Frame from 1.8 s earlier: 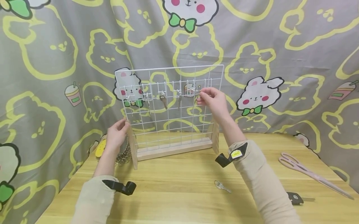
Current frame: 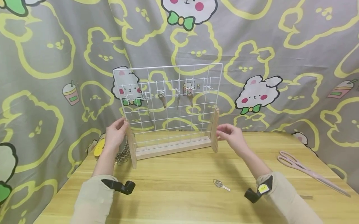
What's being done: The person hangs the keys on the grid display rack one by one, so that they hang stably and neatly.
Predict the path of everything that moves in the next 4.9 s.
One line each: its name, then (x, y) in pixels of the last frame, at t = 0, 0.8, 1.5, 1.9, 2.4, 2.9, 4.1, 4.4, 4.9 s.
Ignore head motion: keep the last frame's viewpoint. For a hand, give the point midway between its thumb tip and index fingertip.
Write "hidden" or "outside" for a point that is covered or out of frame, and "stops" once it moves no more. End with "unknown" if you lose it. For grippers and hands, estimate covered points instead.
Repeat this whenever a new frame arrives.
silver key on a ring: (221, 185) (221, 185) (222, 186) (222, 186) (222, 186) (214, 181) (219, 136) (218, 122) (213, 102)
right hand: (217, 131) (218, 168) (215, 182) (216, 183) (217, 183) (218, 178) (220, 130) (219, 113) (214, 93)

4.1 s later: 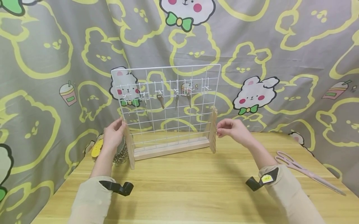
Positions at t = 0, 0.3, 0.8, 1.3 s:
silver key on a ring: (217, 136) (216, 122) (212, 102) (210, 98)
right hand: (218, 130) (217, 113) (212, 93) (212, 88)

